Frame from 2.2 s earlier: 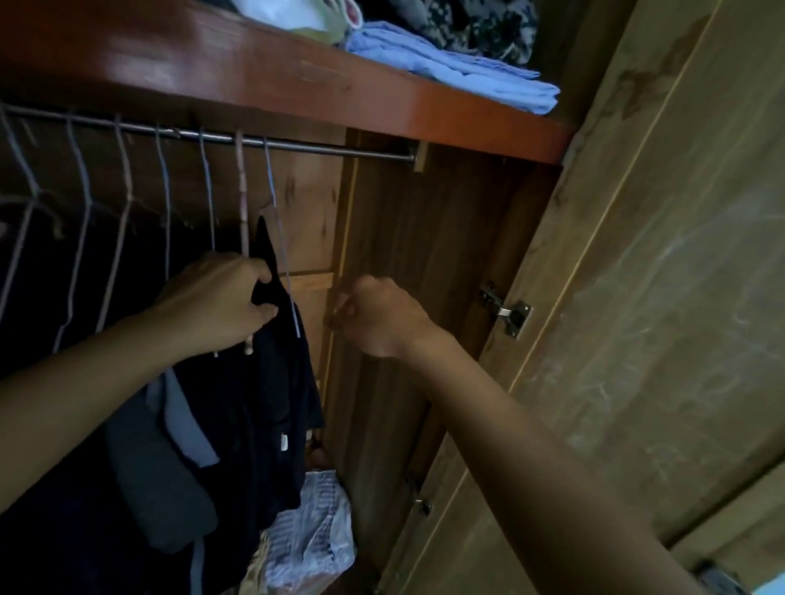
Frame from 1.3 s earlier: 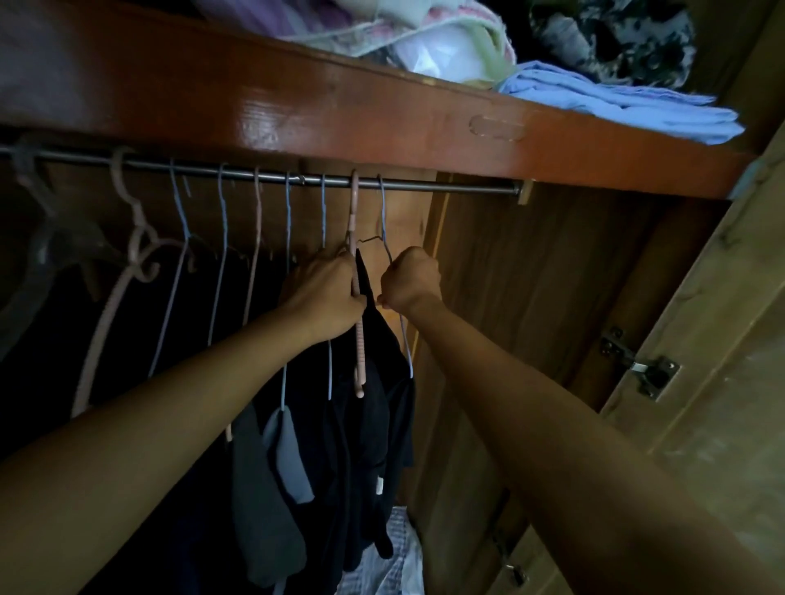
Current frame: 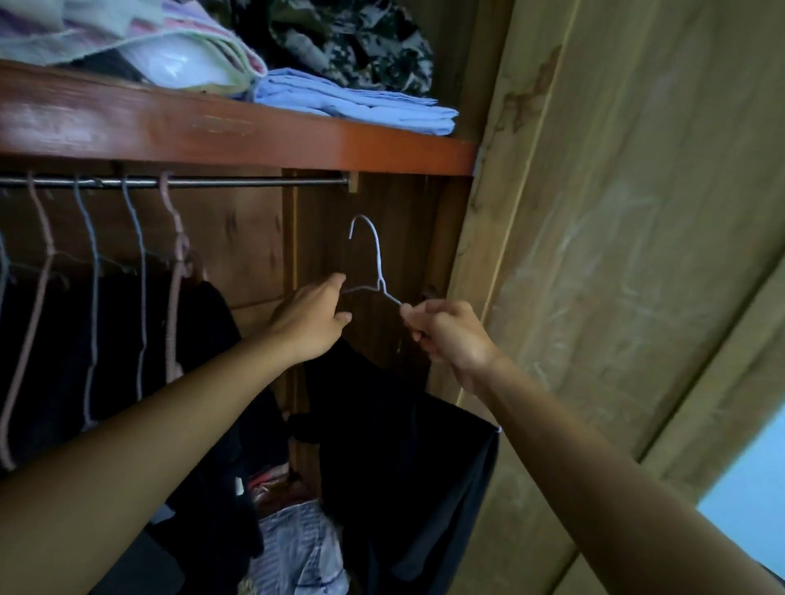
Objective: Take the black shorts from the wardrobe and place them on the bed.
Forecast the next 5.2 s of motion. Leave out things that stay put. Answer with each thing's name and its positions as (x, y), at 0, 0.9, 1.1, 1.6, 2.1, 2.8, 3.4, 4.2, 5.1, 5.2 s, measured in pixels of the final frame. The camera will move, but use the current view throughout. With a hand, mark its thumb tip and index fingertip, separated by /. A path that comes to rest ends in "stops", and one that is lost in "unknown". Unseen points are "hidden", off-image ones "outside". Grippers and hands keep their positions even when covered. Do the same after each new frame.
black shorts on a blue wire hanger: (399, 460) outside outside outside outside outside outside outside outside outside
left hand: (350, 309)/(342, 267) (660, 441)/(672, 448) (770, 483)/(774, 490) outside outside outside outside outside outside outside
right hand: (403, 309)/(409, 326) outside outside outside unknown

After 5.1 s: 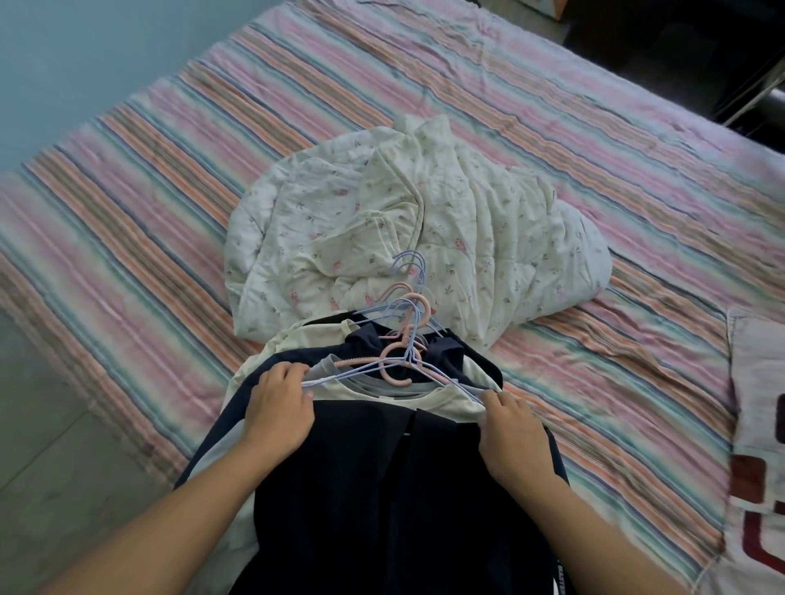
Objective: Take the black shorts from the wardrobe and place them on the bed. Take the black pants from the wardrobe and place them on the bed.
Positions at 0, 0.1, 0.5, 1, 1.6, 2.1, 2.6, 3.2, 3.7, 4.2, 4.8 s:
black shorts on a blue wire hanger: (399, 497) (397, 500) (372, 540) stops
left hand: (303, 389)/(303, 366) (304, 387)/(309, 363) (258, 465)/(263, 416) unknown
right hand: (490, 421)/(480, 400) (479, 421)/(470, 388) (408, 480)/(405, 421) unknown

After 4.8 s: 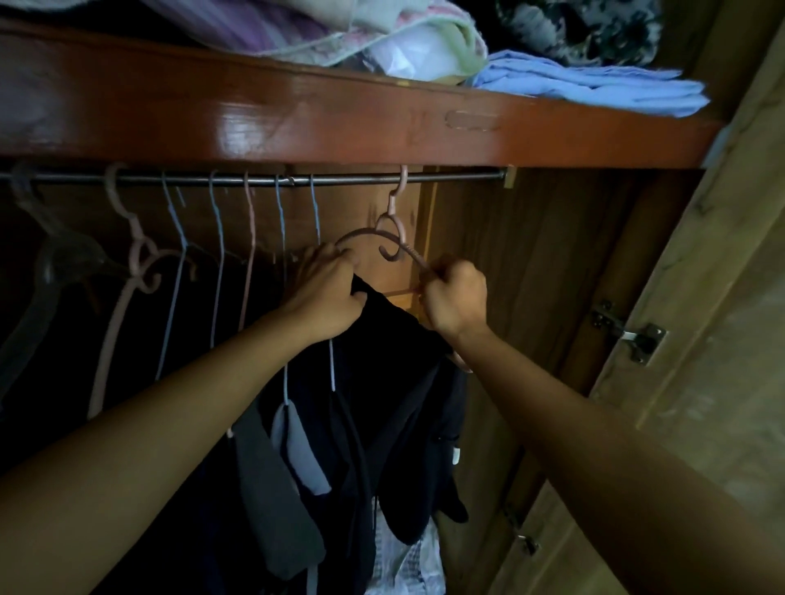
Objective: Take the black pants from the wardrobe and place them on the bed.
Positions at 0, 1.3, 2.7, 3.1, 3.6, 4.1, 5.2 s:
black pants on a pink plastic hanger: (405, 399) outside hidden hidden hidden hidden hidden
left hand: (363, 290)/(354, 260) (761, 429)/(770, 420) unknown
right hand: (427, 272)/(421, 277) outside unknown

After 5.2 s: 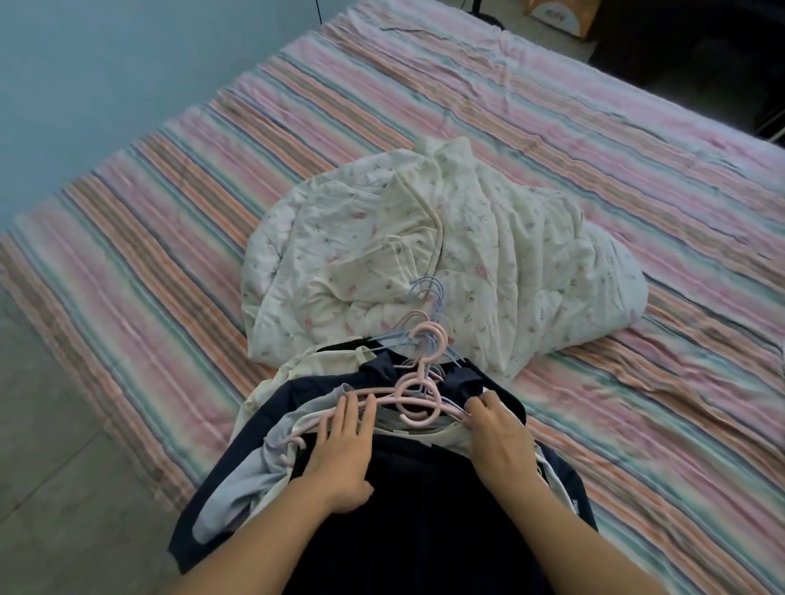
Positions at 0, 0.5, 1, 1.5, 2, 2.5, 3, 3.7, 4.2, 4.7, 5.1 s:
black pants on a pink plastic hanger: (415, 515) (413, 546) outside stops
left hand: (369, 477)/(368, 391) (373, 455)/(368, 399) outside/(77, 504) unknown
right hand: (471, 421)/(469, 417) (449, 434)/(449, 422) outside/(207, 592) unknown

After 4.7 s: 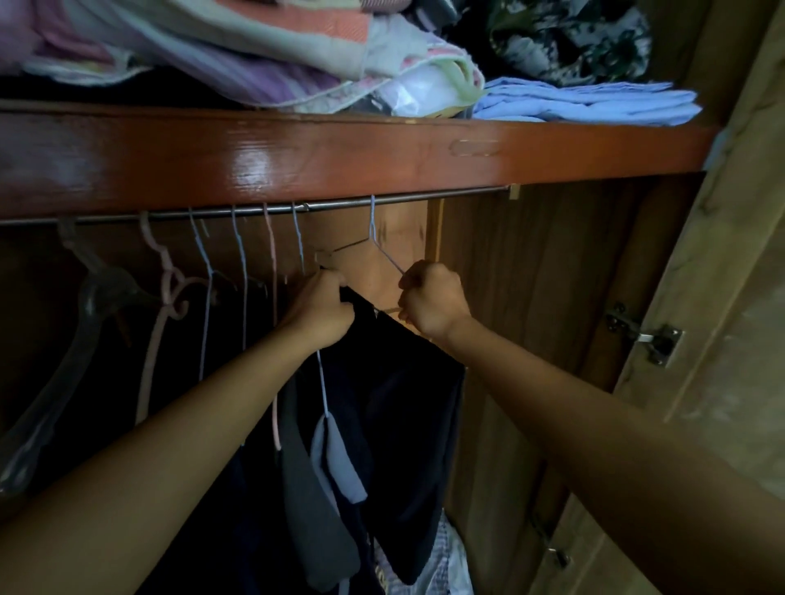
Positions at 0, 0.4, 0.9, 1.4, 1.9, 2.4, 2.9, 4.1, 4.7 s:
black pants on a blue wire hanger: (405, 429) (471, 472) (617, 584) outside outside hidden hidden hidden hidden
left hand: (341, 302)/(343, 294) (404, 314)/(397, 283) (581, 363)/(585, 377) outside outside unknown
right hand: (415, 292)/(400, 291) (517, 327)/(505, 337) (784, 435)/(784, 453) outside unknown

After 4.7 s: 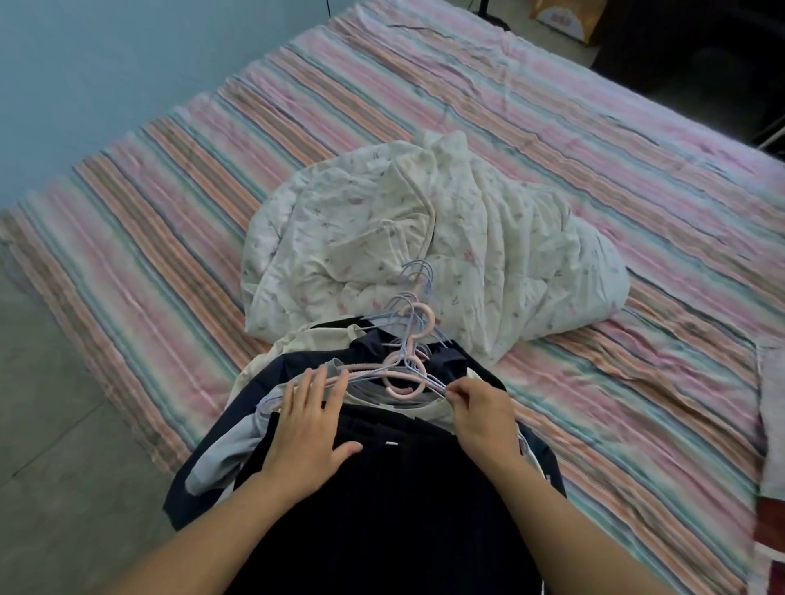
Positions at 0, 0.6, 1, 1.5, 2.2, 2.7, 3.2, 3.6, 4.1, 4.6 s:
black pants on a blue wire hanger: (392, 521) (392, 516) (372, 525) (254, 562) (254, 562) hidden hidden hidden hidden hidden
left hand: (364, 440)/(342, 365) (366, 439)/(357, 362) (339, 414)/(325, 344) outside unknown
right hand: (451, 391)/(444, 392) (449, 394)/(445, 390) (405, 394)/(405, 388) outside/(3, 398) unknown

